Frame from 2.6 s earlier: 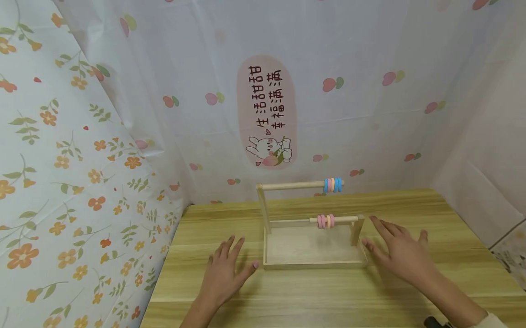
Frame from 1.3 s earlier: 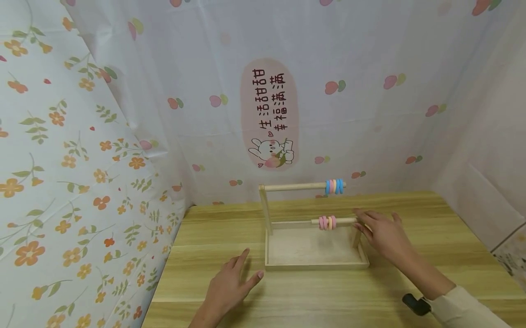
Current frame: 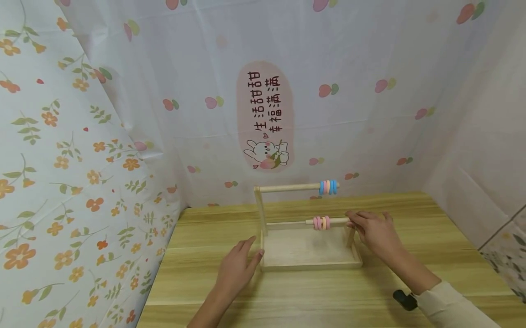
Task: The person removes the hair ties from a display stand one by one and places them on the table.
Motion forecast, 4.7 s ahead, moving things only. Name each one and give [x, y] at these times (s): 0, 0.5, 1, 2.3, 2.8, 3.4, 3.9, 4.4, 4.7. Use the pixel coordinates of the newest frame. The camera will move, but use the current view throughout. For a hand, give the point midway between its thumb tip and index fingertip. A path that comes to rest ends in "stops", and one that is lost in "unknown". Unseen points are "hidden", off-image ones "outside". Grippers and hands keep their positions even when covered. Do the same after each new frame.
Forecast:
pink hair tie: [316, 223] [316, 223] [316, 223] [316, 223] [315, 223] [308, 223] [300, 226] [292, 230] [286, 239]
left hand: [262, 245] [276, 238] [293, 233] [318, 225] [321, 225] [313, 224] [305, 226] [298, 233] [293, 242]

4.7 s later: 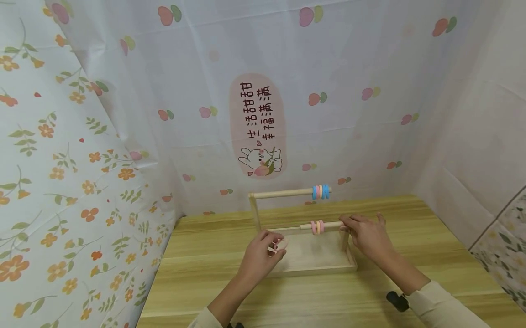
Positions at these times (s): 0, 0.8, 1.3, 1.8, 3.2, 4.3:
pink hair tie: [281, 244] [269, 266] [266, 281] [264, 297] [255, 306] [255, 305]
left hand: [288, 247] [276, 268] [272, 286] [269, 296] [262, 307] [277, 282]

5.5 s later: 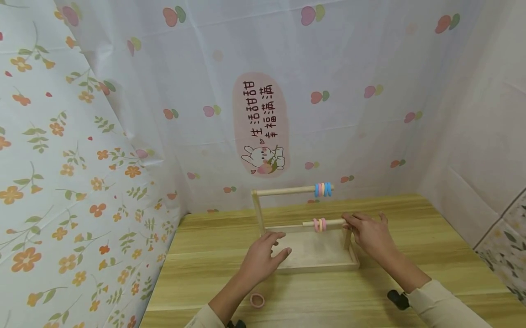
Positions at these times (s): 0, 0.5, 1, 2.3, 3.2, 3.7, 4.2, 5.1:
pink hair tie: [316, 225] [316, 225] [316, 225] [316, 225] [316, 226] [315, 225] [306, 226] [292, 238]
left hand: [292, 243] [295, 240] [300, 235] [309, 224] [320, 226] [319, 225] [311, 227] [298, 240]

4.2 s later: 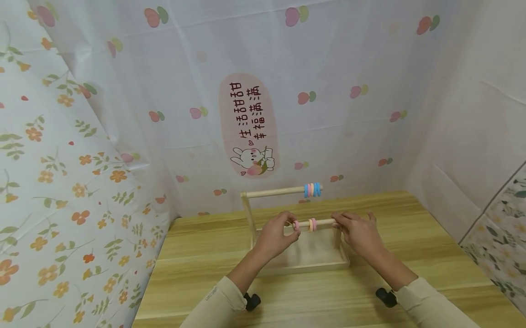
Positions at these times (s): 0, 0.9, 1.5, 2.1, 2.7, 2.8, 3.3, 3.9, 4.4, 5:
pink hair tie: [297, 227] [283, 239] [276, 259] [275, 275] [276, 293] stops
left hand: [302, 228] [289, 241] [283, 262] [281, 280] [282, 295] [282, 295] [284, 296] [281, 297] [281, 297] [285, 291]

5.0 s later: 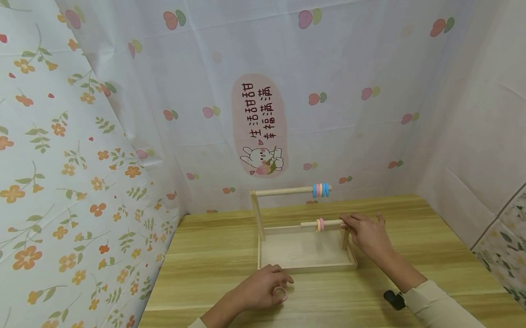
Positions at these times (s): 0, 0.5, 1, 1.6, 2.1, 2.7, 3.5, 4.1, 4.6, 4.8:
left hand: [292, 290] [292, 279] [295, 256] [296, 239] [301, 232] [307, 229] [314, 227] [318, 224] [322, 224] [323, 224]

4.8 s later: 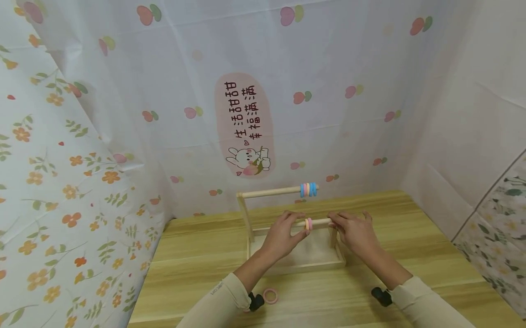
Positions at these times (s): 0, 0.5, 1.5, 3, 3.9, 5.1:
pale orange hair tie: [307, 225] [306, 224] [304, 224] [288, 224] [282, 226] [279, 246]
left hand: [311, 223] [311, 224] [308, 224] [292, 226] [285, 232] [281, 253]

